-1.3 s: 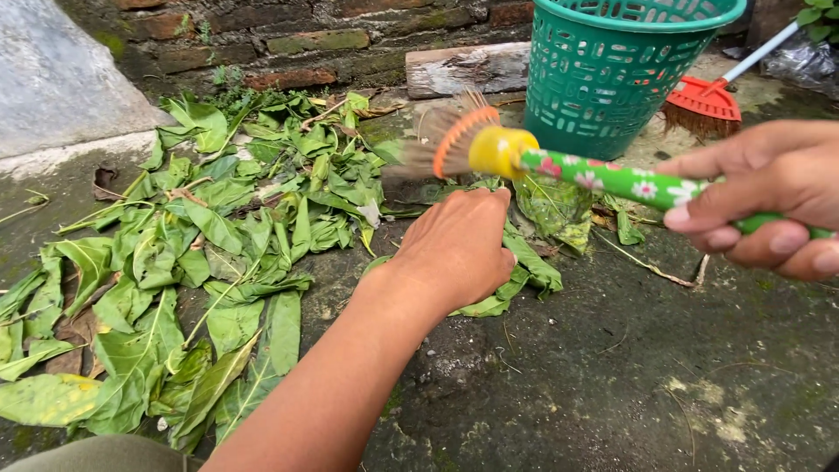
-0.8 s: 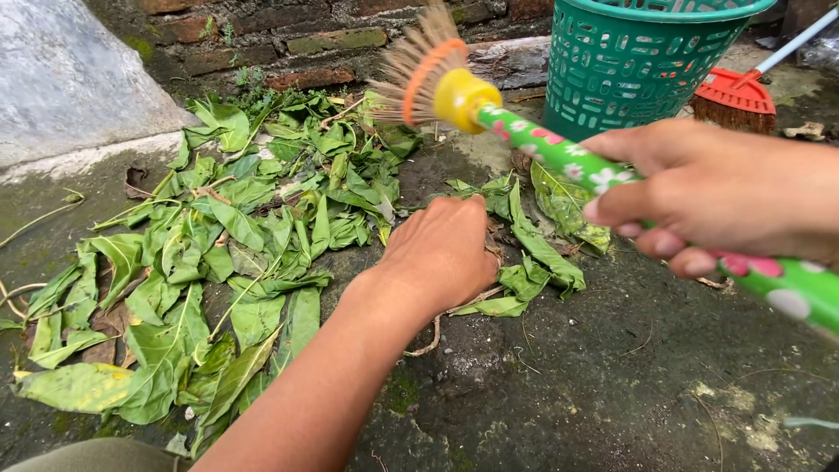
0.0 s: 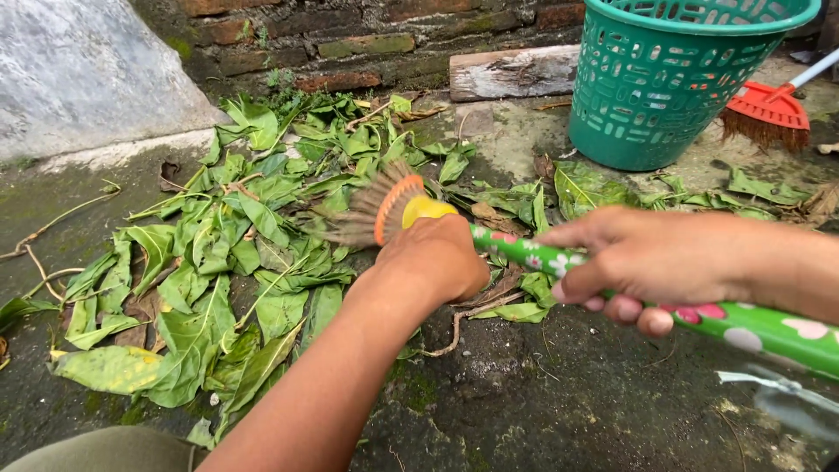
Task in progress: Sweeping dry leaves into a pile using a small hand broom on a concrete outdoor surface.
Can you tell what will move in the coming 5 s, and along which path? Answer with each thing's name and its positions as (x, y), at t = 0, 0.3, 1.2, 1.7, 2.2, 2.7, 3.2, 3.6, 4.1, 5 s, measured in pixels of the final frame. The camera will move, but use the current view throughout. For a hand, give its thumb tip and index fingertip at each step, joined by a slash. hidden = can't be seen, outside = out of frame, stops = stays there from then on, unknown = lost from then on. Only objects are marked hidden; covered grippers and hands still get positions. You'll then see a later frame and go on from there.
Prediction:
small hand broom with green floral handle: (544, 258) (498, 246) (467, 196) (406, 178) (323, 226) (327, 256) (267, 230) (286, 238) (315, 252) (399, 290)
pile of green leaves: (249, 249) (230, 241) (211, 242) (209, 248) (103, 242) (140, 226) (144, 222) (142, 222) (183, 218) (295, 201)
left hand: (474, 269)/(452, 248) (433, 251)/(404, 226) (399, 281)/(371, 252) (323, 297)/(276, 246) (246, 288)/(195, 244) (269, 262)/(244, 234) (260, 225)/(186, 192) (269, 261)/(242, 230) (295, 264)/(270, 251) (369, 303)/(360, 261)
right hand: (561, 302)/(524, 259) (504, 291)/(466, 243) (484, 235)/(472, 226) (430, 213)/(417, 207) (352, 236)/(346, 234) (335, 274)/(338, 277) (273, 233)/(271, 234) (283, 245)/(288, 245) (297, 255)/(301, 259) (404, 316)/(412, 320)

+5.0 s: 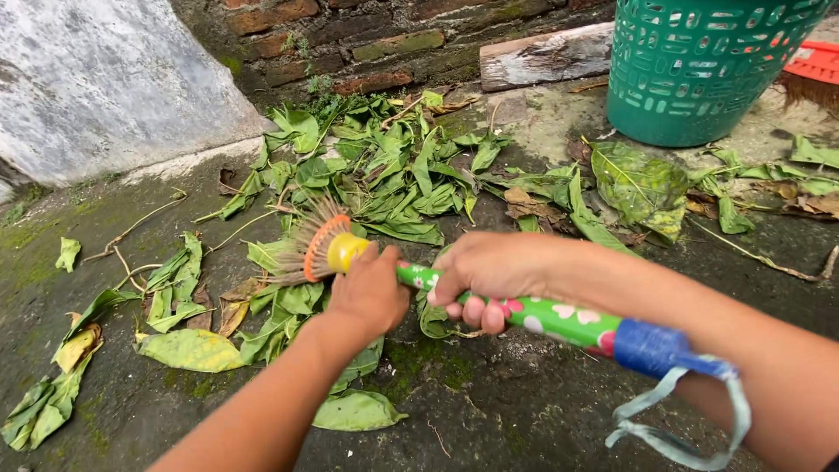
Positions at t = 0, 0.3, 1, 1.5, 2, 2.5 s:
small hand broom with green floral handle: (433, 281) (415, 267) (399, 343) (401, 305) (406, 311) (380, 346)
pile of green leaves: (341, 203) (378, 204) (367, 221) (359, 213) (360, 220) (364, 221)
left hand: (408, 294)/(399, 257) (368, 265)/(371, 241) (368, 353)/(367, 332) (368, 305)/(367, 291) (371, 306)/(366, 290) (355, 366)/(348, 329)
right hand: (434, 302)/(442, 306) (420, 296)/(412, 289) (408, 373)/(417, 366) (402, 332)/(409, 326) (410, 339)/(407, 331) (391, 376)/(382, 371)

